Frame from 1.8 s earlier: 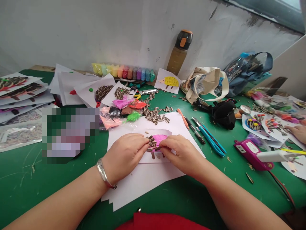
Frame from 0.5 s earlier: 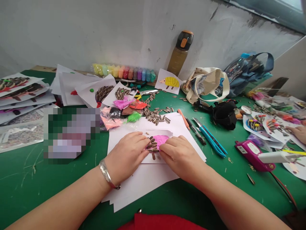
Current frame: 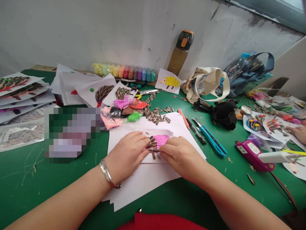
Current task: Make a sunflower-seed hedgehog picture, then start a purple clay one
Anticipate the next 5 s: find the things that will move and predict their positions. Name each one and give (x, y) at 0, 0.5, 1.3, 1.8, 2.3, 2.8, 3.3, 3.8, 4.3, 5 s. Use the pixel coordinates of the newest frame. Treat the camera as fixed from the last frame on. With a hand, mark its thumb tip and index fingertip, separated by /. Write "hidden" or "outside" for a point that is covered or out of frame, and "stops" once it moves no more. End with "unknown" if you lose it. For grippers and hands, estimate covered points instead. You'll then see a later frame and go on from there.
striped sunflower seed: hidden hidden hidden hidden hidden (155, 128) (157, 131) (158, 133) (159, 136) (155, 137)
left hand: (148, 149)/(151, 148) (148, 149)/(150, 148) (148, 148)/(154, 147) (147, 148)/(150, 148) (150, 146)/(149, 144) (150, 142)/(151, 135) (151, 143)/(151, 152) (148, 147)/(150, 153) (148, 146)/(149, 142) (150, 150)/(149, 143)
right hand: (161, 151)/(163, 157) (161, 158)/(162, 163) (149, 128)/(146, 130) (160, 121)/(156, 124) (160, 121)/(158, 126) (160, 129)/(157, 135) (155, 143)/(153, 150) (154, 145)/(153, 152) (163, 135)/(158, 134) (160, 135)/(155, 137)

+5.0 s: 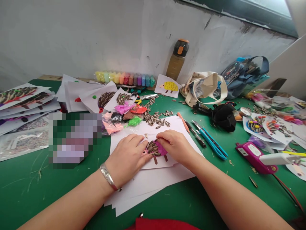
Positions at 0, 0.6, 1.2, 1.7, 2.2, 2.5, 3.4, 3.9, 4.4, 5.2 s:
striped sunflower seed: hidden hidden hidden hidden hidden (161, 118) (157, 142) stops
right hand: (160, 139)/(155, 141) (159, 139)/(157, 143) (158, 140)/(156, 141) (161, 138)/(160, 143) (160, 128)/(159, 132) (168, 125)/(159, 124) (163, 141)/(158, 145) (165, 142)/(158, 145) (164, 142)/(157, 147) (162, 141)/(160, 146)

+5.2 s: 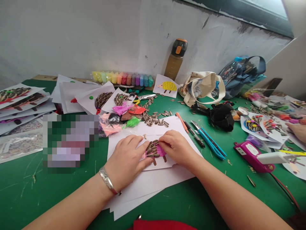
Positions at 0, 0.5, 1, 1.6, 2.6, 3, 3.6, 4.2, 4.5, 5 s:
striped sunflower seed: hidden hidden hidden (166, 127) (158, 145) (156, 146) (158, 146) (158, 147) (157, 147) hidden
right hand: (161, 142)/(159, 147) (159, 142)/(160, 147) (164, 135)/(163, 140) (171, 126)/(166, 130) (163, 144)/(159, 148) (161, 145)/(157, 150) (162, 145)/(161, 149) (162, 143)/(160, 147) (162, 143)/(159, 148) (164, 140)/(161, 145)

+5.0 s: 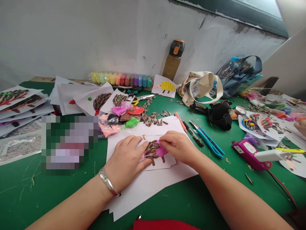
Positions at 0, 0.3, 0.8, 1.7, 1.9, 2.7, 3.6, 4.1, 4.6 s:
striped sunflower seed: hidden (164, 123) (163, 126) (160, 146) (160, 150) (158, 150) stops
right hand: (163, 140)/(160, 145) (170, 124)/(167, 130) (166, 126)/(163, 128) (165, 146)/(161, 148) (164, 151)/(159, 152) (162, 149)/(160, 153) (160, 150)/(158, 154) (163, 150)/(163, 153) (161, 150)/(161, 155)

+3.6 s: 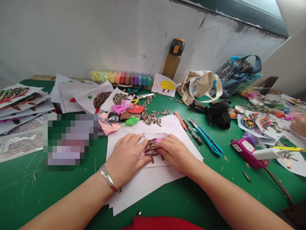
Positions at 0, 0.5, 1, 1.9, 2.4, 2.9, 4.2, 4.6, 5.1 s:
left hand: (150, 157)/(148, 143) (149, 158)/(148, 143) (149, 157)/(148, 143) (149, 157)/(148, 143) (149, 157)/(148, 144) (148, 157)/(147, 142) (141, 145)/(146, 143) stops
right hand: (160, 148)/(157, 152) (162, 147)/(162, 151) (160, 147)/(160, 153) (161, 145)/(160, 150) (165, 141)/(162, 145) (160, 122)/(158, 126) (170, 131)/(166, 133) stops

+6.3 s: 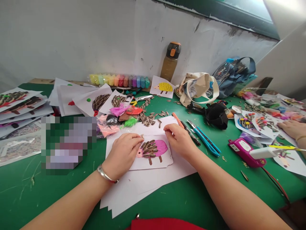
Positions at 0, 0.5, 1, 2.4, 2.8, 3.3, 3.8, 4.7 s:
paper card with pink clay and seed hedgehog: (150, 151) (150, 151) (150, 151) (146, 146) stops
striped sunflower seed: hidden hidden hidden (158, 141) (154, 145) stops
left hand: (139, 142)/(144, 141) (133, 149)/(142, 150) (137, 153)/(141, 154) (138, 156)/(137, 146) stops
right hand: (169, 132)/(164, 133) (169, 131)/(165, 133) (170, 131)/(165, 133) (162, 141)/(159, 143) (157, 144)/(155, 147) (156, 145)/(156, 149) (155, 147)/(153, 151) (157, 147)/(158, 151)

